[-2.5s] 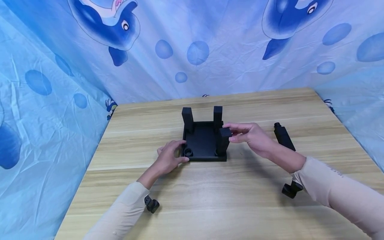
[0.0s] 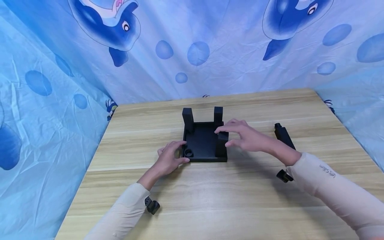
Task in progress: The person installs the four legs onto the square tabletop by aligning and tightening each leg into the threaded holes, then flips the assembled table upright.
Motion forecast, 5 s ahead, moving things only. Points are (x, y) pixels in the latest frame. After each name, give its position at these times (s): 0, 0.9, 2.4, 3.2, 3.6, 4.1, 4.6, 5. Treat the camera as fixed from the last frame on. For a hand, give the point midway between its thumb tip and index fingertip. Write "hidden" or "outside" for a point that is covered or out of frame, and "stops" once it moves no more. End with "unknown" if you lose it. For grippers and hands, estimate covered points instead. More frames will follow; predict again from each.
right hand: (217, 140) (218, 140) (217, 140) (220, 142) (216, 141) (216, 140) (219, 138) (230, 138)

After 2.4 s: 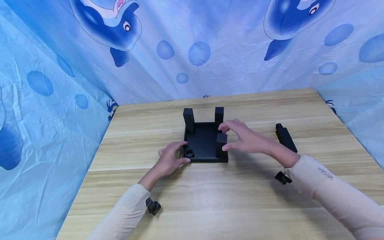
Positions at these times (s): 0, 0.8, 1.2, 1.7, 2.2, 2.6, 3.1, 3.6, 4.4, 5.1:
right hand: (218, 141) (221, 142) (217, 141) (217, 141) (220, 138) (231, 138) (251, 141) (271, 140) (290, 149) (281, 150)

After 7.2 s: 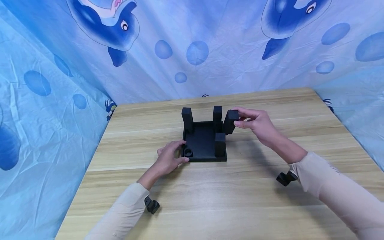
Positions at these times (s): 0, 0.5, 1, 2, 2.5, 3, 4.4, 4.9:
black table leg: (230, 123) (214, 124) (195, 132) (182, 144) stops
right hand: (230, 115) (213, 116) (190, 126) (175, 139) stops

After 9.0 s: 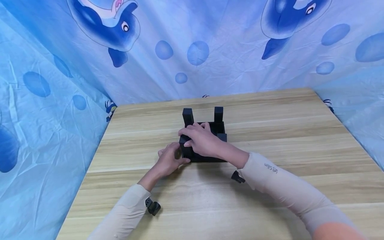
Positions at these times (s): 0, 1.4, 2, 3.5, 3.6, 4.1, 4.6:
black table leg: (221, 143) (221, 143) (222, 145) (226, 141) (227, 140) (229, 136) (228, 123)
black table leg: (186, 146) (187, 146) (187, 146) (187, 142) (187, 141) (184, 137) (179, 127)
left hand: (185, 153) (175, 144) (178, 147) (173, 138) (173, 138) (176, 139) (175, 141)
right hand: (177, 141) (224, 136) (224, 143) (230, 133) (231, 133) stops

